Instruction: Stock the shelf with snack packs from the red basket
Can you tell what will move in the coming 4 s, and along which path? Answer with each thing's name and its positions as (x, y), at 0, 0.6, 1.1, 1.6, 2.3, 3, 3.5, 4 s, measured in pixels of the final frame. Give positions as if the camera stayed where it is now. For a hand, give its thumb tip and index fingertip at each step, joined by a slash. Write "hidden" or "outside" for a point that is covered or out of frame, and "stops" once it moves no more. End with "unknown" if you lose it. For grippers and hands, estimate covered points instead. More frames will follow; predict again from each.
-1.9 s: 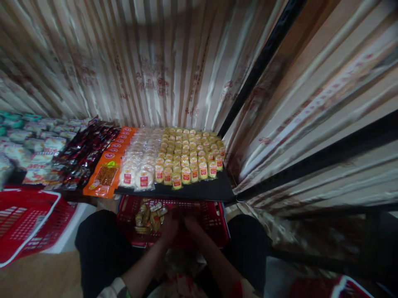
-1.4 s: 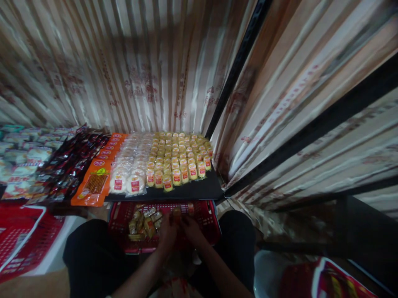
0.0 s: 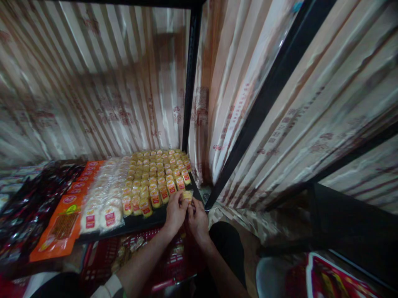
small yellow snack pack with red label: (187, 198) (183, 172) (186, 166) (189, 164) (188, 165) stops
left hand: (184, 200)/(185, 193) (181, 172)/(179, 168) (182, 165)/(184, 157) (186, 165)/(191, 160) (187, 167)/(190, 165) (191, 176)/(194, 169) (178, 212)/(186, 203) (168, 230)/(175, 228)
right hand: (191, 205)/(189, 197) (182, 191)/(187, 181) (179, 187)/(184, 177) (179, 188)/(184, 178) (178, 189)/(182, 179) (178, 189)/(179, 178) (182, 186)/(186, 177) (176, 209)/(175, 200)

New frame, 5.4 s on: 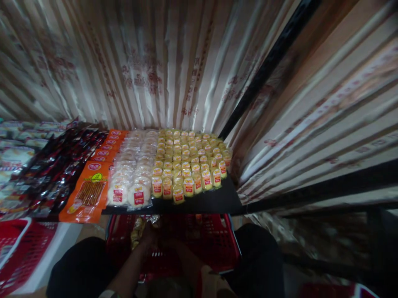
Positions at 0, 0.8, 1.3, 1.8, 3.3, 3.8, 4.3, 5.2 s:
small yellow snack pack with red label: hidden hidden (182, 238) (204, 240) (231, 191) (235, 192) (235, 182) (235, 167)

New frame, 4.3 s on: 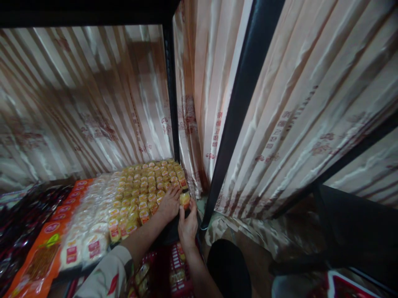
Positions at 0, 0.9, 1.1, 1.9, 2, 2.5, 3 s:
small yellow snack pack with red label: (185, 199) (184, 184) stops
right hand: (184, 206)/(190, 199) (185, 189)/(189, 179) (185, 190)/(188, 180) (183, 187)/(185, 183) (183, 187)/(187, 182) (185, 207)/(185, 194) (184, 207)/(183, 195)

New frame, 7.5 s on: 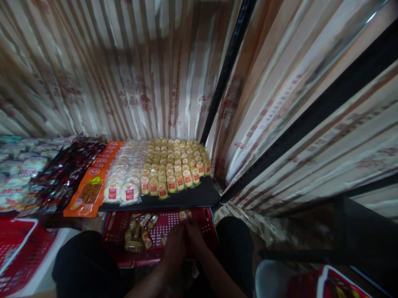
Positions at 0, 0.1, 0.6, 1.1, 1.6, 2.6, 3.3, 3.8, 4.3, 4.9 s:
small yellow snack pack with red label: (185, 216) (185, 216) (190, 212) (195, 196) (204, 184) (205, 172) (206, 171) stops
left hand: (182, 236)/(187, 225) (183, 234)/(187, 224) (190, 219)/(185, 206) (195, 201)/(190, 188) (204, 189)/(205, 176) (206, 172)/(204, 168) (202, 170)/(205, 165) (205, 175)/(207, 171) (207, 181)/(210, 176) (202, 213)/(206, 205)
right hand: (182, 218)/(182, 220) (185, 217)/(184, 219) (196, 216)/(192, 211) (202, 202)/(200, 193) (202, 201)/(210, 188) (204, 191)/(207, 177) (203, 190)/(203, 178) (203, 191)/(202, 179) (204, 190)/(204, 178) (204, 209)/(199, 201)

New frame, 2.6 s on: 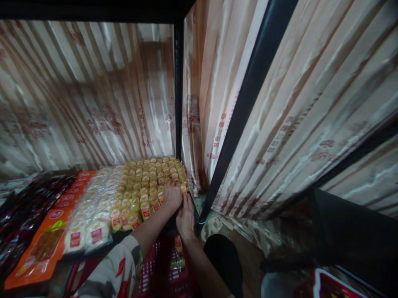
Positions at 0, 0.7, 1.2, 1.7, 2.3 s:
left hand: (181, 189)/(179, 185) (177, 188)/(180, 182) (180, 193)/(183, 188) (182, 200)/(185, 193) (180, 239)/(184, 228)
right hand: (182, 210)/(184, 194) (182, 210)/(181, 196) (182, 211)/(180, 197) (182, 210)/(181, 196) (182, 233)/(177, 224)

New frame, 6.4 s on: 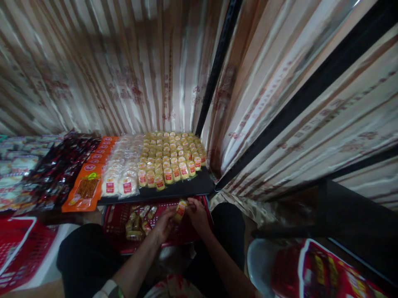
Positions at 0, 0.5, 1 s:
small yellow snack pack with red label: (180, 211) (191, 208) (196, 190)
left hand: (178, 212)/(179, 207) (192, 213)/(189, 204) (197, 193)/(195, 183)
right hand: (188, 206)/(187, 201) (196, 208)/(197, 198) (198, 192)/(203, 181)

